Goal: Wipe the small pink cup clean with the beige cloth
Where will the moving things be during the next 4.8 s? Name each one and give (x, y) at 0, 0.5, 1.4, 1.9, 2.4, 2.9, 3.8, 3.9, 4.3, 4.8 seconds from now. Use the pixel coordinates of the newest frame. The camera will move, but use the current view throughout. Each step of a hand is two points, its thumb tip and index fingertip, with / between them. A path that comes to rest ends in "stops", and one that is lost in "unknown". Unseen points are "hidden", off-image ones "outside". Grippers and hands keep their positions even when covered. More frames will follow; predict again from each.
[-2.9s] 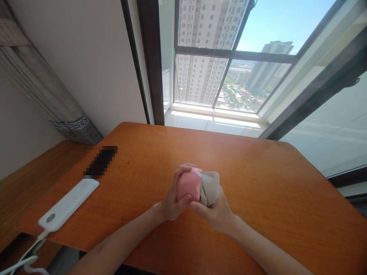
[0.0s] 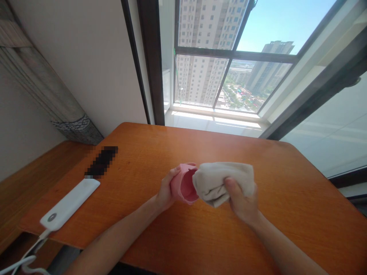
small pink faceted cup: (185, 184) (184, 196) (193, 184) (189, 182) (190, 179) (188, 181) (185, 184) (185, 181) (193, 177) (190, 179)
beige cloth: (222, 182) (192, 182) (202, 175) (207, 178) (207, 173) (193, 180) (194, 182) (198, 179) (211, 174) (207, 174)
left hand: (179, 166)/(193, 166) (186, 176)/(195, 172) (201, 194)/(197, 175) (190, 184)/(184, 172) (188, 181)/(181, 171) (195, 189)/(195, 176) (194, 187)/(188, 170) (191, 183)/(185, 169) (192, 180)/(187, 169) (188, 179)/(185, 169)
right hand: (221, 173)/(214, 176) (205, 193)/(190, 172) (203, 179)/(200, 162) (200, 180)/(203, 159) (195, 179)/(195, 166) (198, 181)/(191, 167) (197, 182)/(192, 169) (197, 181)/(197, 167) (201, 175)/(201, 165) (198, 177)/(201, 162)

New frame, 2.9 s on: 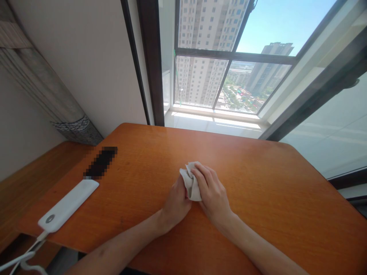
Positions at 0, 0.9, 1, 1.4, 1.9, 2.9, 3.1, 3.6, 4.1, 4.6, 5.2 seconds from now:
small pink faceted cup: (187, 182) (184, 186) (184, 183) (193, 178) (189, 180) (192, 179) (191, 180) (186, 176) (185, 175) (186, 178) (188, 182)
beige cloth: (192, 182) (193, 183) (197, 180) (210, 175) (206, 175) (209, 175) (208, 175) (207, 174) (219, 166) (192, 188) (205, 190)
left hand: (194, 190)/(194, 177) (193, 188)/(187, 171) (190, 184)/(184, 170) (191, 181)/(186, 170) (187, 180)/(184, 170) (187, 179)/(184, 172) (193, 182)/(186, 171) (184, 174)/(180, 171) (183, 175)/(179, 171) unknown
right hand: (197, 182)/(190, 169) (196, 183)/(191, 171) (196, 182)/(196, 168) (200, 177)/(200, 166) (197, 178)/(200, 164) (197, 179)/(199, 165) (201, 177)/(202, 165) (205, 176)/(203, 160) (223, 167)/(217, 153) (185, 204)/(173, 186) (198, 191)/(209, 175)

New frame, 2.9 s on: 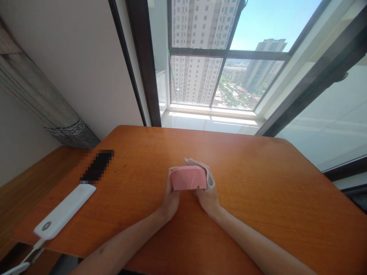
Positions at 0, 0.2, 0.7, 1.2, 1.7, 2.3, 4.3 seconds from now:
small pink faceted cup: (189, 178) (188, 180) (183, 175) (182, 175) (183, 178) (185, 182) hidden
beige cloth: (206, 173) (204, 173) (204, 173) (215, 164) (189, 188) (201, 189) (172, 184)
left hand: (184, 179)/(181, 172) (191, 182)/(183, 171) (182, 174)/(178, 171) (180, 174)/(176, 171) unknown
right hand: (194, 178)/(196, 164) (197, 176)/(198, 165) (202, 175)/(199, 159) (219, 165)/(213, 152) (182, 204)/(169, 187) (195, 190)/(205, 174) (177, 202)/(161, 197)

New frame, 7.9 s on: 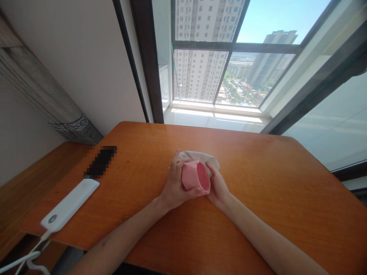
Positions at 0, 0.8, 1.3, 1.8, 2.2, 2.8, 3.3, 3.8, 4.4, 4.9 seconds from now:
small pink faceted cup: (196, 177) (192, 176) (193, 176) (199, 180) (194, 178) (201, 172) (192, 172) (200, 175) (189, 168) (187, 167)
beige cloth: (198, 158) (202, 166) (203, 166) (202, 161) (205, 156) (209, 155) (204, 159) (203, 156) (211, 163) (212, 158)
left hand: (202, 193)/(188, 161) (197, 187)/(199, 180) (202, 188)/(190, 165) (206, 202)/(192, 162) (202, 193)/(184, 165) (197, 189)/(188, 163) (200, 186)/(182, 159) (202, 197)/(189, 163) (200, 182)/(179, 157) (195, 179)/(181, 150)
right hand: (205, 161)/(194, 163) (202, 167)/(190, 164) (203, 167)/(192, 165) (208, 165)/(198, 166) (209, 166)/(197, 163) (214, 162)/(205, 159) (205, 164)/(195, 159) (210, 160)/(199, 160) (207, 171)/(201, 162) (211, 166)/(204, 161)

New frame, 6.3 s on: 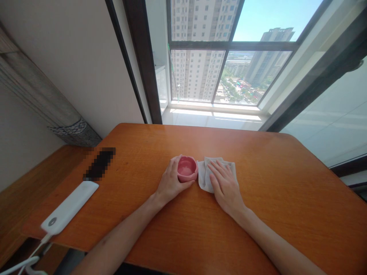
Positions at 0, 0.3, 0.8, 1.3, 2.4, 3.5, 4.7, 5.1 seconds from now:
small pink faceted cup: (187, 170) (187, 170) (187, 170) (187, 170) (187, 170) (143, 145) (136, 148) (136, 148)
left hand: (192, 180)/(183, 156) (192, 180)/(184, 156) (193, 180)/(185, 157) (192, 180)/(180, 153) (172, 164)/(178, 156) (149, 150)/(149, 150) (201, 184)/(203, 170) (214, 183)/(223, 175)
right hand: (211, 176)/(206, 164) (228, 166)/(233, 156) (234, 168)/(227, 159) (236, 161)/(233, 152) (236, 163)/(234, 156) stops

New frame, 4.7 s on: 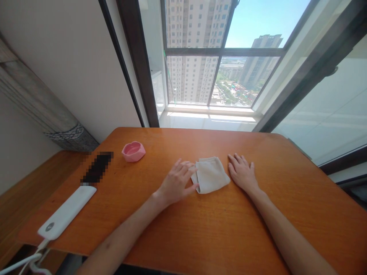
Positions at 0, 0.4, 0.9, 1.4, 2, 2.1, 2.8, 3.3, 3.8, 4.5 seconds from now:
beige cloth: (211, 175) (207, 172) (122, 154) (119, 176) (120, 179) stops
left hand: (198, 184)/(199, 170) (210, 183)/(218, 175) (122, 167)/(121, 154) (141, 175)/(133, 162) (178, 165)/(176, 154) stops
right hand: (231, 163)/(229, 156) (231, 163)/(229, 157) (231, 163)/(229, 157) (231, 163)/(229, 156) (230, 164)/(229, 156) (231, 164)/(229, 156) (231, 163)/(229, 157) (231, 164)/(229, 156) (231, 164)/(229, 156) (240, 160)/(233, 159)

